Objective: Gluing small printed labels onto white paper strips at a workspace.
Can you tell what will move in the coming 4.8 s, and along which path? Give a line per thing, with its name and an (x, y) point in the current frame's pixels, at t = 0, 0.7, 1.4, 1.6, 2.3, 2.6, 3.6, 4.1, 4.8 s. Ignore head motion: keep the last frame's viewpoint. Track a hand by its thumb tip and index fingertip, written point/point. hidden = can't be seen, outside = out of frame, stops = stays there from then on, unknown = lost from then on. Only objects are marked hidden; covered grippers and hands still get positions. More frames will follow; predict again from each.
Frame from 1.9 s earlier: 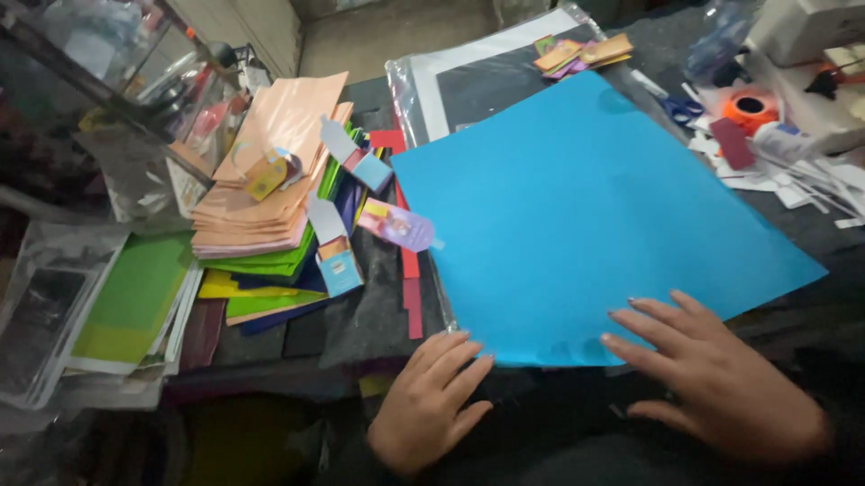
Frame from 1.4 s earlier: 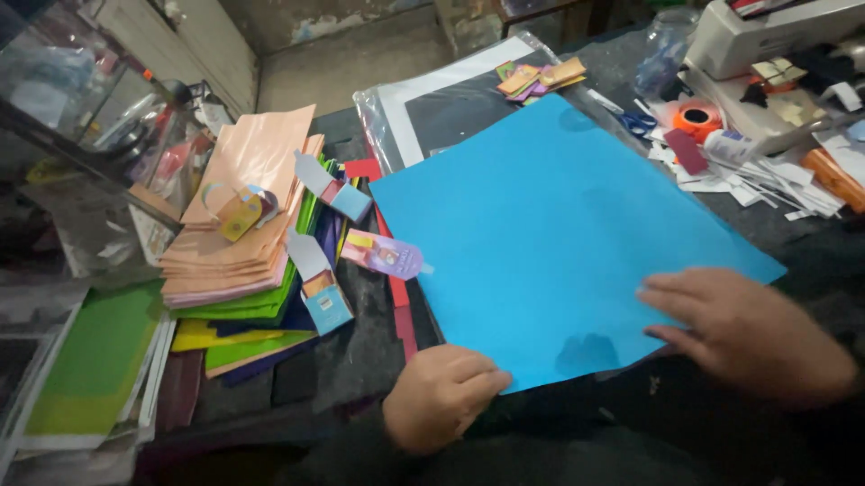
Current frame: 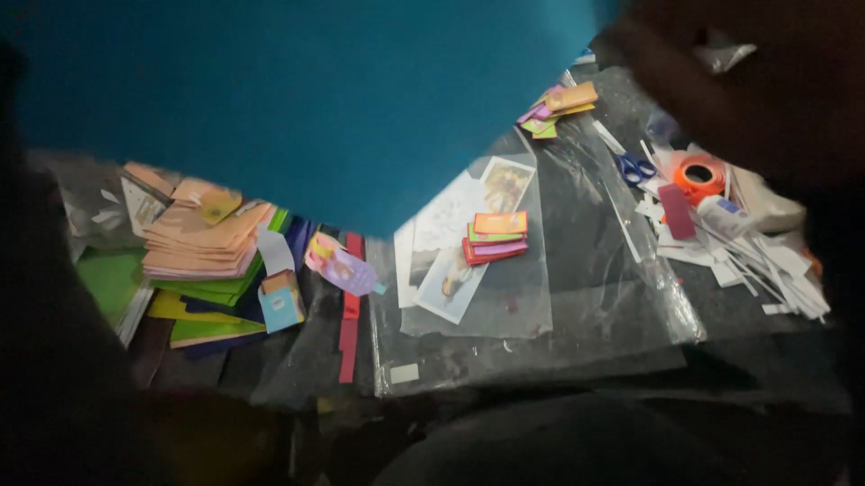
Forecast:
large blue paper sheet: (331, 88) (361, 45) (405, 58) (426, 64) (437, 91) (432, 100) (429, 100) (434, 97) (426, 96)
loose pile of multicolored printed labels: (557, 108) (561, 147) (618, 130) (618, 127) (560, 179) (539, 165) (600, 111) stops
stack of red-bordered labels: (496, 236) (496, 236) (496, 236) (496, 236) (496, 236) (496, 236) (460, 203) (473, 196) (519, 150)
left hand: (365, 55)/outside (303, 104)/(288, 79) (376, 40)/(361, 36) (395, 16)/(381, 20) (397, 24)/(384, 36) (384, 49)/(376, 62) (410, 85)/(397, 88) (411, 94)/(398, 94) (410, 104)/(393, 103)
right hand: (597, 80)/(611, 60) (523, 138)/(526, 96) (541, 178)/(540, 154) (538, 188)/(548, 154) (578, 160)/(580, 153) (550, 192)/(532, 146) (473, 253)/(456, 209) (486, 229)/(472, 216) (524, 189)/(514, 179)

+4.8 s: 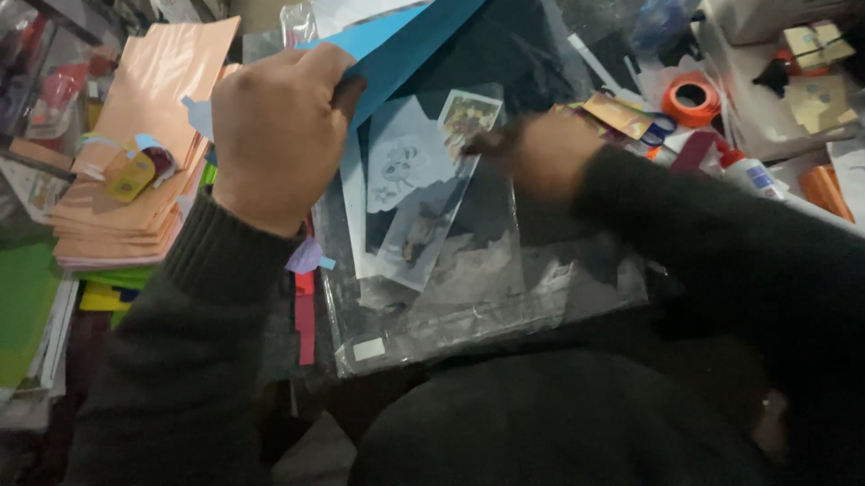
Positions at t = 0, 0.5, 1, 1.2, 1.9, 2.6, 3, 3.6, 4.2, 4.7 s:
large blue paper sheet: (395, 45) (398, 38) (450, 49) (445, 50) (445, 53) (438, 55) (433, 56) (446, 155) (462, 161) (468, 161)
loose pile of multicolored printed labels: (605, 119) (605, 119) (605, 119) (545, 120) (566, 125) (616, 72) (642, 45) (710, 64) (531, 193) (531, 212)
stack of red-bordered labels: (489, 143) (655, 142) (638, 149) stops
left hand: (355, 88)/(334, 89) (360, 90)/(341, 92) (366, 145)/(367, 133) (364, 143)/(366, 132) (357, 138)/(364, 128) (359, 140)/(360, 134) (353, 148)/(361, 137) (438, 276)/(441, 258) (485, 321)/(480, 264) (478, 326)/(473, 266)
right hand: (506, 162)/(496, 149) (692, 161)/(648, 151) (640, 175)/(620, 121) (592, 171)/(551, 111) (604, 123)/(594, 117) (590, 126)/(575, 105) (665, 73)/(663, 50) (801, 107)/(762, 68) (588, 210)/(558, 175) (626, 218)/(604, 178)

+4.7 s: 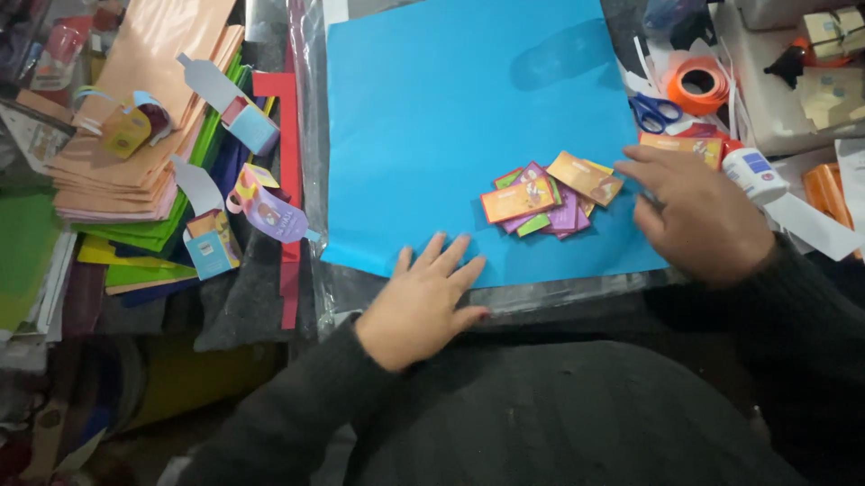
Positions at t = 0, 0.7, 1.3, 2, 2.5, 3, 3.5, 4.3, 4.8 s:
loose pile of multicolored printed labels: (541, 198) (546, 201) (556, 197) (519, 159) (520, 163) (514, 166) (523, 161) (544, 172) (550, 141)
small bunch of orange and green labels: (585, 177) (603, 163) (621, 142) (614, 154) (566, 185) (582, 191) (557, 182) (683, 63) (752, 19)
yellow label with white back: hidden (594, 199) (589, 185) (544, 139) (554, 142) (565, 149) (565, 172) (749, 33) outside
left hand: (482, 313)/(479, 253) (525, 245)/(515, 204) (557, 244)/(536, 192) (506, 175)/(496, 182) (503, 184)/(498, 182) (502, 180)/(501, 173) (505, 184)/(505, 174) (545, 211)/(518, 183) (533, 174)/(529, 163)
right hand: (638, 209)/(618, 167) (622, 188)/(628, 160) (638, 164)/(647, 146) (628, 176)/(641, 150) (564, 164)/(562, 120) (591, 162)/(593, 154) (569, 204)/(586, 197) (687, 92)/(711, 96) (739, 43)/(749, 44)

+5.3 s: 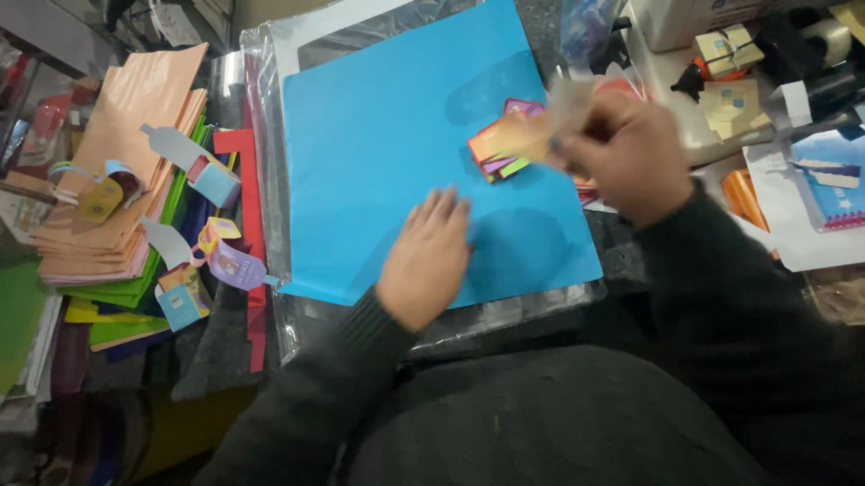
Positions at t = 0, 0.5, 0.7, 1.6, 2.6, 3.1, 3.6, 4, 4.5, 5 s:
small bunch of orange and green labels: (527, 138) (430, 239) (337, 273) stops
yellow label with white back: (570, 105) (424, 221) (359, 247) (359, 247) (356, 270) (317, 299) (269, 316) (258, 317) stops
white glue bottle with red nozzle: (654, 190) (654, 190) (654, 190) (684, 148) (501, 192) (459, 223) (414, 257) (394, 266) (385, 273) (416, 234)
left hand: (465, 247)/(462, 201) (377, 322)/(348, 275) (380, 320)/(350, 271) (359, 353)/(366, 314) (440, 284)/(419, 257) (407, 291)/(398, 290) (408, 372)/(395, 308) (409, 370)/(394, 306) (408, 364)/(396, 309) (405, 367)/(397, 313)
right hand: (561, 138)/(571, 139) (481, 222)/(479, 216) (475, 230)/(470, 202) (689, 160)/(710, 138) (529, 206)/(538, 164) (492, 238)/(498, 197) (435, 263)/(445, 244) (413, 272)/(426, 252) (409, 281)/(418, 258) (436, 232)/(453, 229)

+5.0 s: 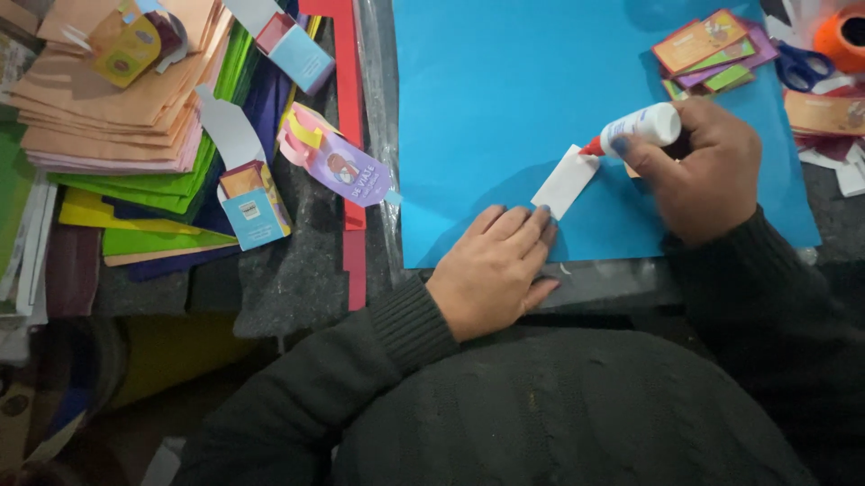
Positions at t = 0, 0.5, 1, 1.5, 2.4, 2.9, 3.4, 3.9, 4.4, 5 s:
yellow label with white back: (565, 182) (566, 183) (565, 181) (562, 179) (559, 180) (559, 179) (558, 181) (557, 182) (558, 182) (551, 201)
white glue bottle with red nozzle: (638, 130) (647, 131) (656, 134) (608, 174) (592, 179) (624, 151) (627, 141) (632, 143) (617, 170) (666, 120)
left hand: (552, 288)/(550, 226) (553, 285)/(552, 227) (549, 284)/(550, 228) (555, 281)/(549, 224) (557, 281)/(550, 215) (558, 283)/(549, 222) (551, 285)/(544, 226) (548, 285)/(543, 229) (553, 286)/(544, 227) (539, 280)/(546, 245)
right hand: (623, 138)/(638, 138) (641, 146)/(652, 141) (650, 145)/(657, 143) (599, 192)/(608, 173) (577, 198)/(586, 173) (614, 166)/(619, 152) (617, 153)/(624, 148) (622, 157)/(631, 150) (607, 188)/(611, 171) (679, 140)/(676, 114)

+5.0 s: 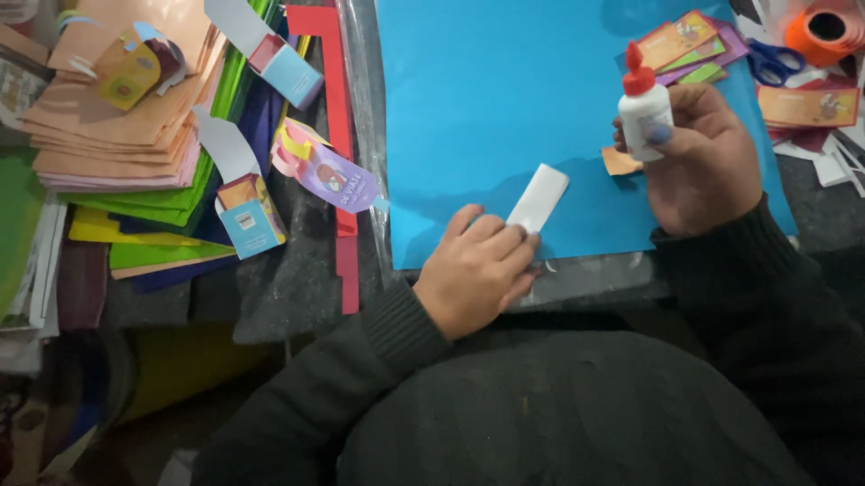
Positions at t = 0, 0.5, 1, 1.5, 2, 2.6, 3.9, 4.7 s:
yellow label with white back: (538, 198) (529, 214) (524, 205) (523, 196) (524, 193) (517, 198) (489, 173) (536, 156)
white glue bottle with red nozzle: (645, 113) (741, 79) (820, 129) (825, 148) (818, 159) (818, 159) (818, 159) hidden
left hand: (531, 277)/(536, 242) (508, 270)/(524, 255) (511, 258)/(523, 249) (515, 252)/(525, 240) (514, 242)/(512, 235) (492, 251)/(502, 237) (441, 201)/(443, 197) (496, 280)/(501, 246)
right hand: (661, 132)/(658, 106) (755, 101)/(756, 82) (785, 154)/(848, 118) (789, 182)/(814, 161) (809, 169)/(810, 150) (550, 161)/(535, 145) (549, 212)/(550, 204) (558, 170)/(567, 161)

